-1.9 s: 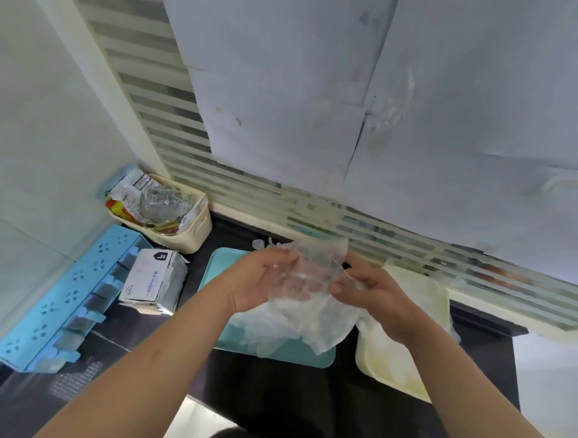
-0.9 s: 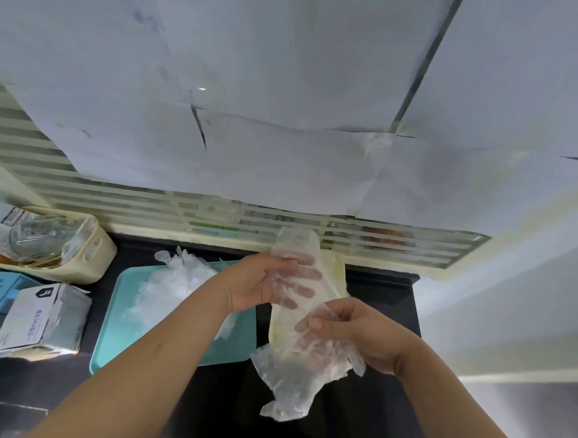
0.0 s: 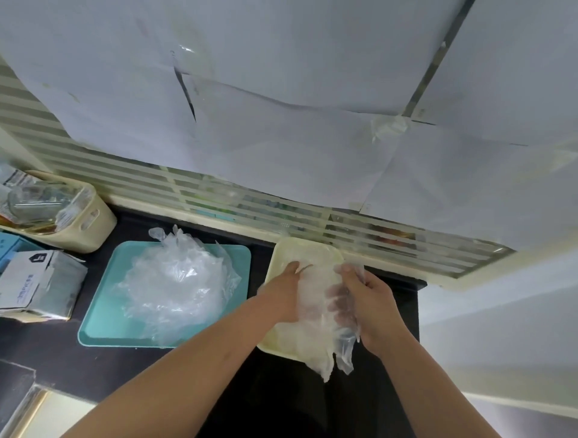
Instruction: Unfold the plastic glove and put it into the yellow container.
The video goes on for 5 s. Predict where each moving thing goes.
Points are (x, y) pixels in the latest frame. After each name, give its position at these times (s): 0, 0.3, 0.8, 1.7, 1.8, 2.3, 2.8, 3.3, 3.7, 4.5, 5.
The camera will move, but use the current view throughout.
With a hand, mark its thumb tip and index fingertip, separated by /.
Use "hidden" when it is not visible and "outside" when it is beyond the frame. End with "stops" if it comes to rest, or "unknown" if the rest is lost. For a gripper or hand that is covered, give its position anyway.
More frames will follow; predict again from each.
clear plastic glove: (325, 318) (317, 302) (299, 297) (301, 279) (302, 278) hidden hidden hidden hidden hidden hidden
clear plastic glove: hidden hidden hidden hidden hidden hidden hidden (172, 249) (159, 271) (214, 295) (213, 314)
left hand: (295, 316)/(304, 267) (306, 301)/(306, 301) (287, 279)/(288, 262) (290, 310)/(288, 302) (276, 307)/(278, 298) (177, 326)/(183, 322) (181, 298)/(188, 287) (167, 253)/(160, 262) (148, 249)/(155, 247) (183, 273)/(185, 272) (185, 276)/(192, 277)
right hand: (344, 268)/(334, 272) (332, 265)/(328, 268) (309, 270)/(302, 272) (293, 298)/(284, 299) (284, 303)/(279, 299) (238, 277)/(245, 261) (274, 285)/(294, 283) (243, 271)/(250, 255) (162, 263)/(174, 255) (218, 261)/(218, 267) (212, 282)/(220, 296)

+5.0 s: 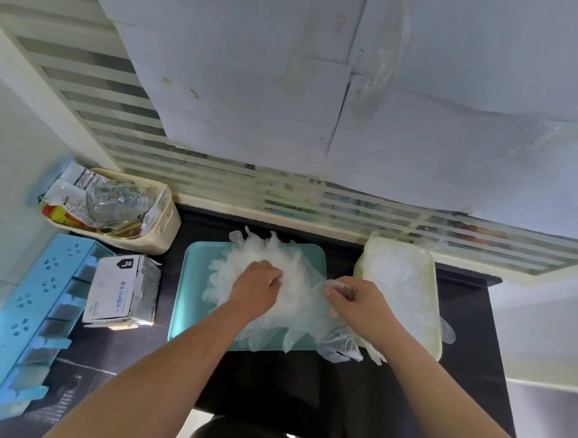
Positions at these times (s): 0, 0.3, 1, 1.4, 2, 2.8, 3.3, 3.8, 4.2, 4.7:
clear plastic glove: (332, 321) (304, 279) (375, 301) (388, 305) (411, 310) (443, 364) (433, 333) (427, 304) (400, 308) (396, 283)
left hand: (276, 279)/(280, 280) (280, 252)/(294, 254) (338, 267)/(342, 263) (284, 265)/(280, 262) (357, 258)/(355, 259) (394, 289)/(395, 276) (394, 287)/(411, 264) (404, 293)/(394, 271) (374, 282)/(380, 273) (398, 316)/(399, 270)
right hand: (327, 288)/(333, 301) (317, 279)/(315, 277) (399, 287)/(403, 292) (389, 287)/(391, 294) (422, 289)/(423, 294) (498, 341)/(472, 349) (479, 307)/(461, 318) (449, 267)/(445, 274) (401, 266)/(406, 274) (452, 274)/(441, 269)

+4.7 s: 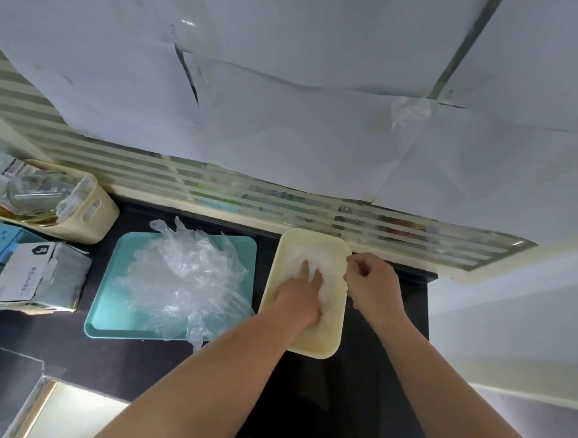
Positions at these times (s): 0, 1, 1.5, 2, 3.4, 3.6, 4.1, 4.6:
clear plastic glove: hidden hidden (179, 283) (187, 296) (205, 310) (169, 277) (207, 274) (273, 317)
left hand: (315, 309)/(321, 263) (198, 309)/(201, 313) (165, 284)/(177, 278) (159, 275)/(159, 259) (178, 250)/(186, 253) (158, 244)/(164, 247) (190, 249)/(199, 248) (214, 214)/(216, 232)
right hand: (353, 265)/(344, 259) (231, 306)/(228, 286) (176, 249)/(171, 271) (186, 265)/(182, 270) (201, 274)/(202, 282) (180, 266)/(174, 265) (225, 250)/(237, 264) (278, 283)/(274, 290)

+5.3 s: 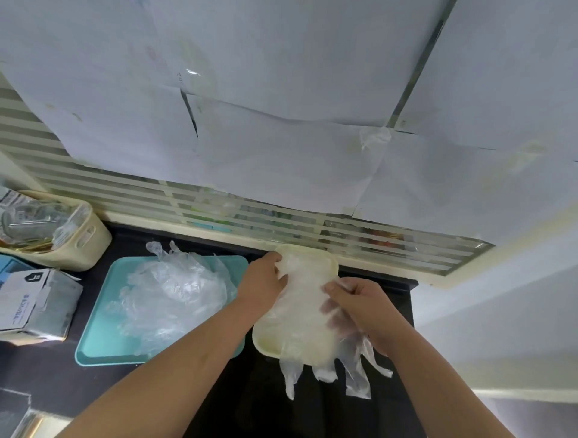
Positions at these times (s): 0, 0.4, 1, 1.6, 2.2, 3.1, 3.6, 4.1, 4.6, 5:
clear plastic glove: (312, 316) (301, 303) (304, 286) hidden hidden hidden hidden hidden hidden hidden
clear plastic glove: hidden hidden hidden hidden (173, 282) (172, 269) (169, 299) (203, 335) (211, 306) (157, 270)
left hand: (280, 273)/(279, 260) (293, 271)/(288, 255) (304, 319)/(307, 275) (203, 331)/(207, 319) (165, 276)/(168, 275) (150, 263)/(156, 260) (158, 300)/(164, 296) (191, 315)/(198, 297) (172, 281)/(176, 282) (150, 251)/(176, 251)
right hand: (326, 285)/(322, 289) (306, 260)/(305, 262) (331, 271)/(324, 262) (248, 286)/(240, 282) (172, 278)/(210, 266) (222, 274)/(219, 278) (152, 287)/(172, 278) (207, 311)/(205, 300) (210, 284)/(212, 290) (166, 278)/(183, 237)

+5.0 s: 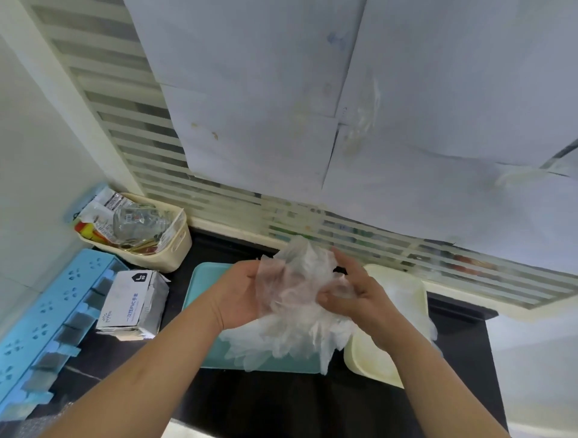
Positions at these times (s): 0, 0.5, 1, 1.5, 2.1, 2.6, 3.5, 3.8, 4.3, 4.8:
clear plastic glove: (303, 289) (364, 315) (303, 307) (372, 307) (418, 336) (402, 325) (396, 339) hidden hidden hidden
clear plastic glove: hidden hidden hidden hidden hidden hidden hidden hidden (276, 302) (273, 289)
left hand: (287, 269)/(305, 269) (332, 275)/(340, 279) (257, 238)/(246, 251) (359, 280)/(373, 273) (382, 285)/(387, 279) (409, 318)/(406, 287) (378, 312)/(387, 307) (291, 328)/(285, 310) (266, 295)/(270, 297) (257, 271)/(275, 278)
right hand: (315, 298)/(319, 257) (372, 294)/(391, 315) (321, 286)/(334, 297) (380, 319)/(371, 321) (440, 312)/(430, 317) (396, 287)/(393, 292) (401, 294)/(394, 285) (334, 298)/(327, 295) (294, 308)/(306, 291) (280, 275)/(277, 279)

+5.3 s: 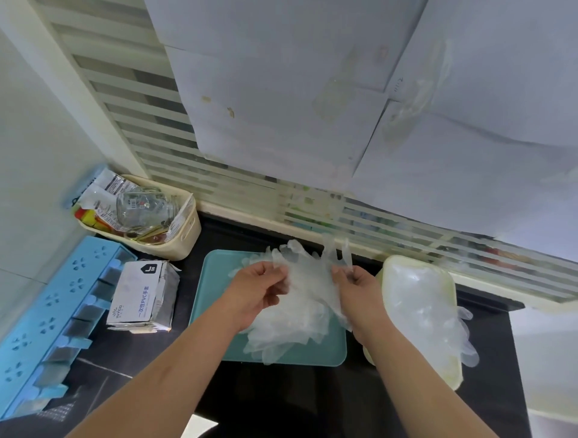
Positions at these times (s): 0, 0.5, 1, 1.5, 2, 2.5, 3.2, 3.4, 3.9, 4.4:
clear plastic glove: (312, 275) (323, 316) (317, 284) (316, 299) (349, 282) (359, 292) (361, 289) (398, 293) (452, 321) (469, 322)
left hand: (285, 272)/(285, 272) (316, 302)/(328, 253) (288, 293)/(293, 293) (306, 308)/(317, 298) (270, 303)/(276, 302) (296, 306)/(297, 308) (339, 268)/(343, 262) (379, 293)/(391, 275) (421, 300)/(414, 295) (426, 283)/(420, 288)
right hand: (334, 266)/(329, 276) (308, 293)/(306, 292) (345, 251)/(354, 248) (329, 271)/(312, 281) (369, 263)/(385, 284) (383, 274)/(379, 291) (397, 296)/(380, 287) (436, 297)/(409, 287) (490, 303)/(476, 306) (499, 305)/(481, 303)

